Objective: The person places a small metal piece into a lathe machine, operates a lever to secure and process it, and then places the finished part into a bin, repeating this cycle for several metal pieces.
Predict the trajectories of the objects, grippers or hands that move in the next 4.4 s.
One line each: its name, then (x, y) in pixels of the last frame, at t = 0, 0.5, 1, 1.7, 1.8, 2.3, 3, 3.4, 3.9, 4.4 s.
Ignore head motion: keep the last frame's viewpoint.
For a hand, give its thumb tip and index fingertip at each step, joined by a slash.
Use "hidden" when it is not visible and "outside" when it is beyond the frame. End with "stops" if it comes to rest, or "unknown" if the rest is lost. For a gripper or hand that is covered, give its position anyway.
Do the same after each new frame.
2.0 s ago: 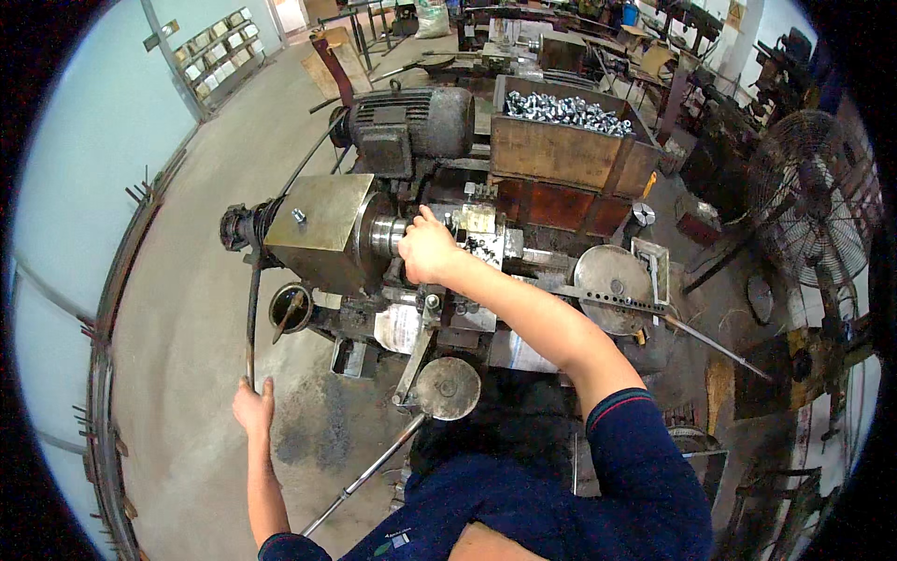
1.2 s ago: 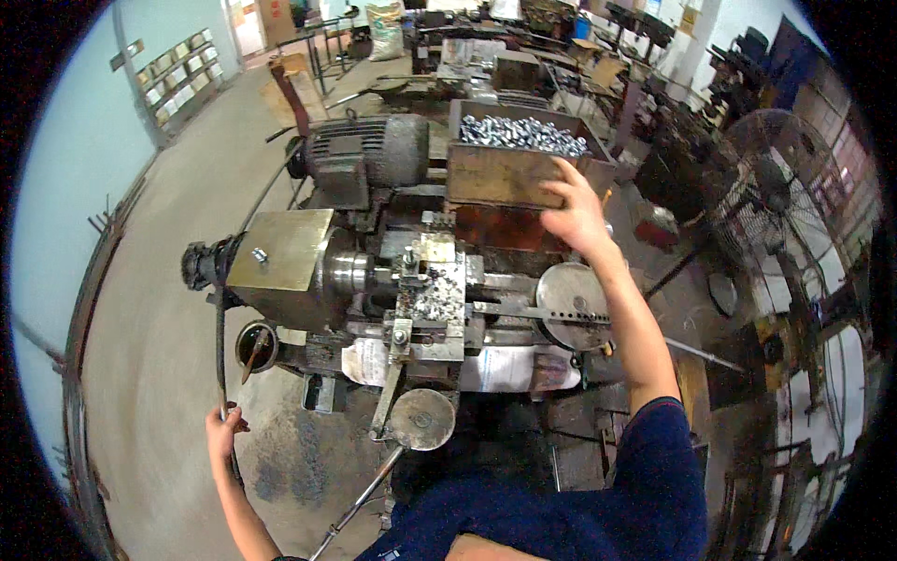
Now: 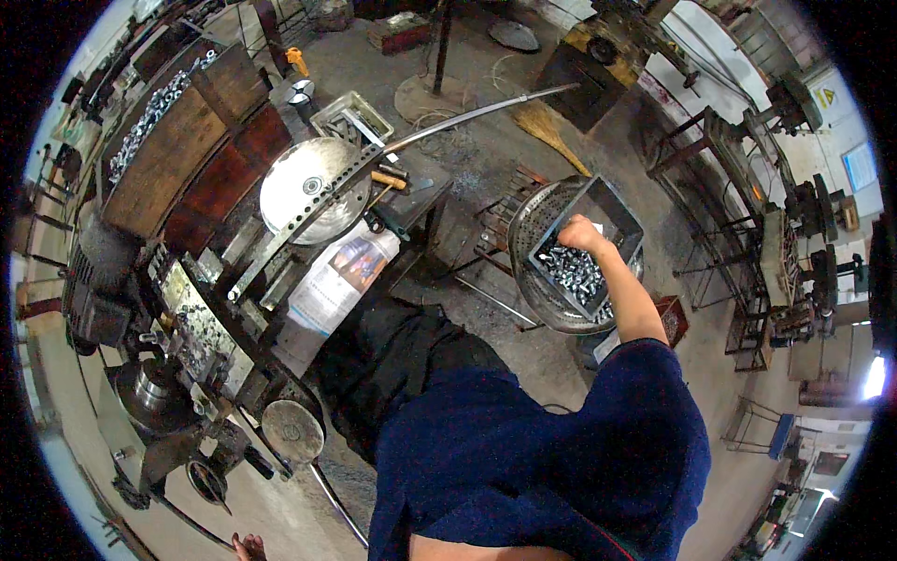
long curved clamping lever: (196, 526) (197, 522) (216, 541) (244, 553) (245, 553) outside outside stops
feed lever with round disc: (397, 146) (397, 146) (397, 146) (397, 146) (397, 146) (397, 146) (397, 146) (426, 132) (416, 199) (416, 194)
lathe tool carriage: (200, 325) (200, 325) (200, 325) (200, 325) (200, 325) (200, 325) (200, 325) (238, 295) (224, 324) (226, 326)
small metal piece: hidden hidden (578, 194) (169, 340) (170, 335) (168, 343) (173, 351) stops
left hand: (226, 526)/(231, 526) (226, 526)/(230, 526) (236, 539)/(241, 534) (291, 556)/outside (292, 555)/(287, 560) outside (283, 464)/(267, 462) (269, 475)/(259, 473) (315, 503)/(309, 501) (275, 481)/(270, 479)
right hand: (565, 238)/(569, 236) (560, 237)/(562, 240) (589, 193)/(581, 190) (189, 366)/(178, 356) (188, 363)/(178, 351) (168, 374)/(164, 365) (312, 192)/(295, 186) (492, 123)/(482, 102) (508, 248)/(510, 231) (507, 232)/(516, 223)

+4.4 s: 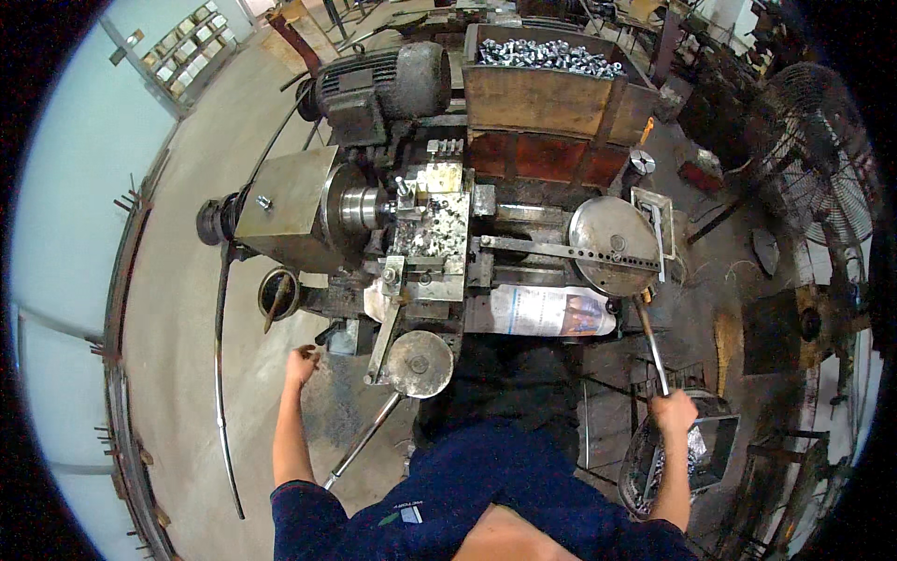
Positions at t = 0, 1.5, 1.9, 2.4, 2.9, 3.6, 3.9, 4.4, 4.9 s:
long curved clamping lever: (219, 372) (220, 363) (236, 350) (236, 339) (233, 300) (232, 297) (238, 293) (237, 331) (237, 355)
feed lever with round disc: (645, 316) (682, 288) stops
small metal piece: (388, 208) hidden (386, 166) hidden hidden hidden hidden hidden hidden
small metal piece: hidden hidden hidden hidden hidden hidden (696, 444) (643, 302) (383, 204)
left hand: (320, 352)/(317, 346) (236, 376)/(227, 379) (254, 370)/(252, 373) (252, 361)/(251, 361) (244, 332)/(247, 330) (237, 327)/(238, 325) (238, 330)/(239, 327) (254, 345)/(253, 343) (262, 391)/(253, 392)
right hand: (663, 400)/(672, 400) (393, 236)/(390, 219) (406, 202)/(395, 185) (530, 89)/(530, 50) (717, 397)/(721, 387) (677, 434)/(682, 435) (697, 439)/(697, 437) (653, 320)/(647, 305) (395, 229)/(396, 216)

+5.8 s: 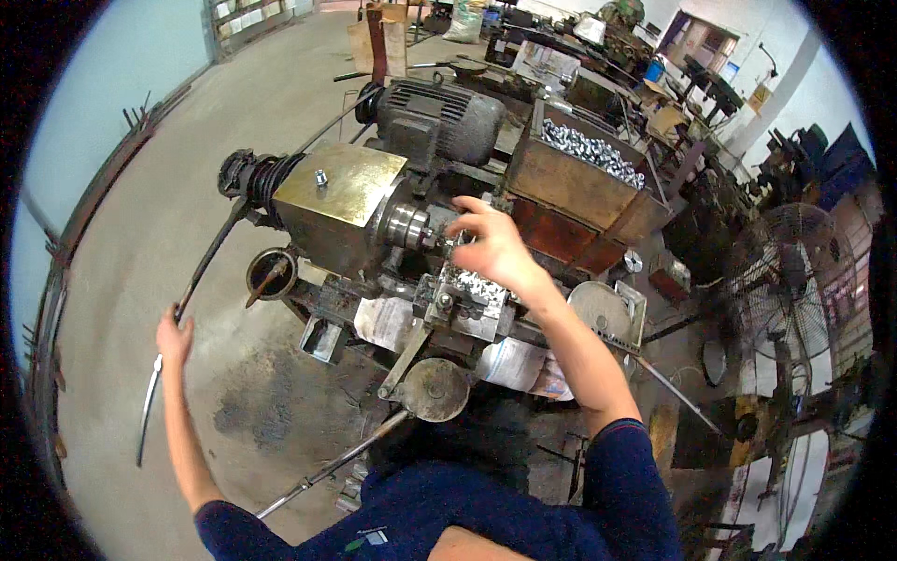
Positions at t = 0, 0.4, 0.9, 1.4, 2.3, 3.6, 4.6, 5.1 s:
long curved clamping lever: (178, 316) (201, 326) (201, 326) (201, 326) (201, 326) (222, 315) (244, 293) (268, 284)
feed lever with round disc: (641, 359) (641, 359) (635, 370) (606, 389) (640, 370) (644, 363) stops
lathe tool carriage: (474, 288) (474, 288) (462, 273) (456, 269) (456, 275) (483, 282) stops
left hand: (190, 317)/(183, 305) (310, 346)/(304, 336) (280, 361)/(274, 354) (289, 387)/(288, 383) (319, 336)/(306, 330) (218, 343)/(202, 340) (232, 336)/(240, 334) (243, 342)/(250, 332)
right hand: (475, 253)/(464, 235) (629, 339)/(623, 321) (664, 412)/(672, 406) (596, 475)/(607, 470) (674, 402)/(681, 400) (431, 265)/(431, 253) (638, 410)/(641, 398) (614, 509)/(614, 513)

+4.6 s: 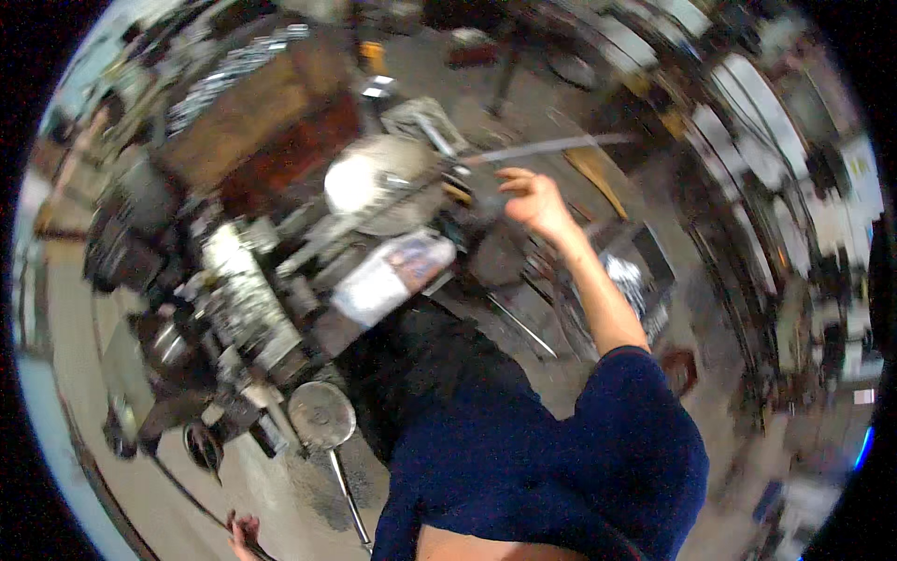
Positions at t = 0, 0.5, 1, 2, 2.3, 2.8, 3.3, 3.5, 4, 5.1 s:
long curved clamping lever: (196, 505) (183, 493) (185, 496) (209, 519) (214, 510) (231, 517) (238, 519) (225, 548) stops
feed lever with round disc: (474, 158) (474, 158) (474, 158) (474, 158) (474, 158) (474, 158) (474, 158) (474, 158) (474, 158) (481, 212)
lathe tool carriage: (245, 302) (245, 302) (245, 302) (245, 302) (245, 302) (245, 302) (245, 302) (245, 302) (245, 302) (263, 281)
small metal piece: hidden hidden hidden (609, 261) (449, 211) (191, 316) (192, 310) (186, 316) stops
left hand: (233, 523)/(235, 513) (233, 526)/(230, 512) (223, 513)/(223, 504) (230, 522)/(231, 514) (233, 516)/(235, 513) (271, 536)/(260, 540) (267, 540)/(260, 544) outside (259, 452)/(247, 453) (299, 479)/(292, 474)
right hand: (516, 209)/(509, 192) (607, 285)/(611, 286) (604, 281)/(605, 280) (616, 270)/(618, 260) (494, 240)/(463, 219) (220, 327)/(211, 315) (206, 330)/(203, 317) (200, 333)/(197, 323) (262, 270)/(245, 255) (550, 275)/(557, 259)

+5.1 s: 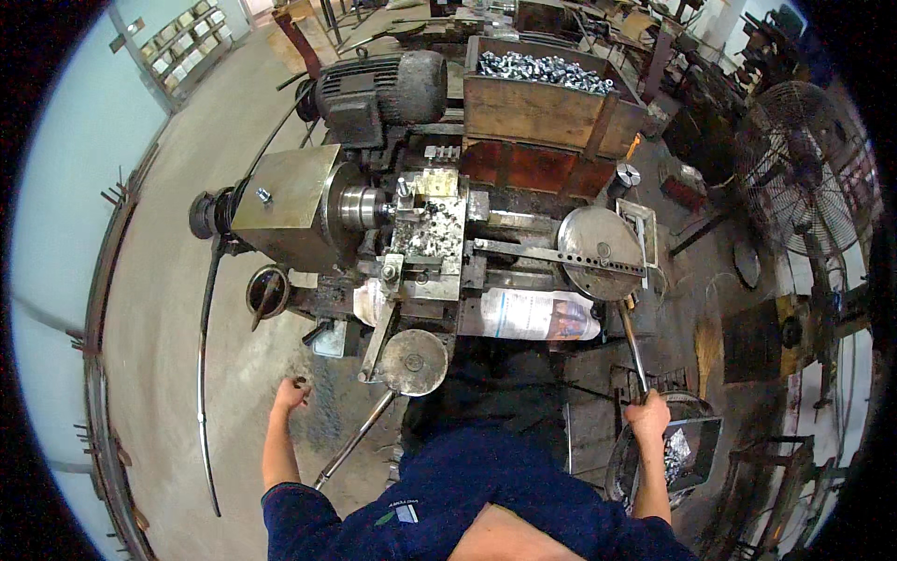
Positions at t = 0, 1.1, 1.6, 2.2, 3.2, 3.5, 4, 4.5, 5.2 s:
long curved clamping lever: (202, 367) (202, 367) (202, 367) (222, 355) (202, 328) (213, 307) (211, 306) stops
feed lever with round disc: (626, 323) (655, 284) stops
left hand: (305, 390)/(302, 381) (323, 346)/(311, 346) (281, 334)/(277, 325) (236, 375)/(229, 385) (217, 359)/(223, 352) (231, 344)/(234, 335) (224, 336)/(228, 329) (221, 339)/(225, 333) (217, 336)/(221, 334)
right hand: (635, 406)/(648, 398) (697, 311)/(702, 304) (525, 244)/(516, 211) (381, 235)/(380, 225) (691, 321)/(693, 316) (680, 436)/(683, 439) (656, 445)/(662, 443) stops

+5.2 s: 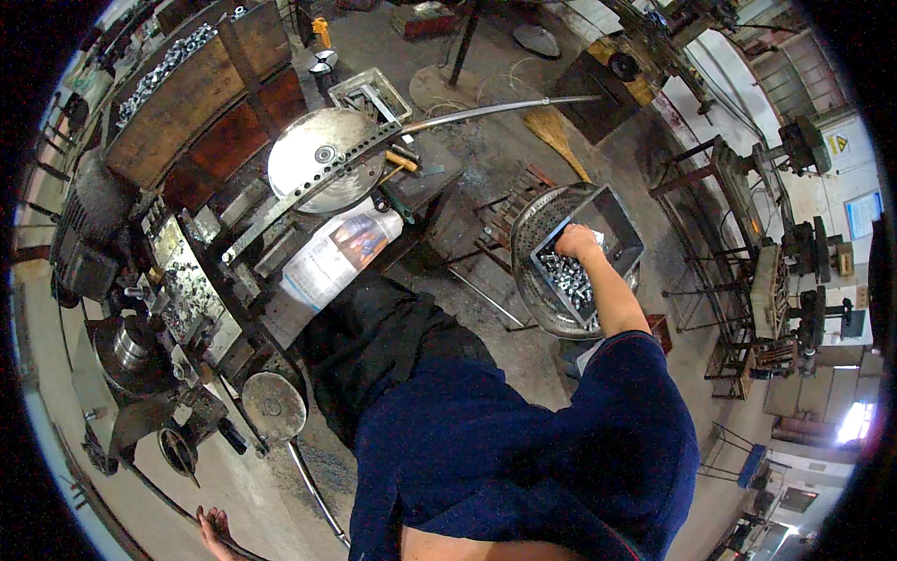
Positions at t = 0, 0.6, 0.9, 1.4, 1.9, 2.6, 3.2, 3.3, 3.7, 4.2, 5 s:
long curved clamping lever: (171, 503) (169, 504) outside outside outside outside (212, 520) (210, 535) (205, 543) (225, 559) (225, 559)
feed lever with round disc: (412, 128) (412, 128) (412, 128) (412, 128) (412, 128) (412, 128) (412, 128) (412, 128) (412, 128) (409, 119) (419, 183)
lathe tool carriage: (185, 280) (185, 280) (185, 280) (185, 280) (185, 280) (185, 280) (185, 280) (185, 280) (185, 280) (185, 280) (193, 299)
small metal piece: hidden (574, 232) (497, 170) (223, 328) (204, 345) (143, 316) (140, 322) (139, 324) (136, 334) stops
left hand: (197, 512)/(198, 505) (198, 513)/(198, 508) (182, 484)/(166, 468) (214, 337)/(221, 318) (196, 354)/(198, 346) (182, 497)/(184, 498) (237, 533)/(230, 536) (227, 550)/(224, 550) (199, 519)/(191, 517) (242, 447)/(233, 444) (273, 470)/(266, 466)
right hand: (560, 245)/(567, 238) (576, 237)/(577, 238) (528, 195)/(503, 182) (270, 379)/(231, 333) (243, 363)/(213, 364) (166, 326)/(158, 317) (144, 331)/(147, 312) (143, 331)/(146, 314) (140, 308)/(126, 293) (416, 120)/(410, 102) (500, 255)/(505, 237)

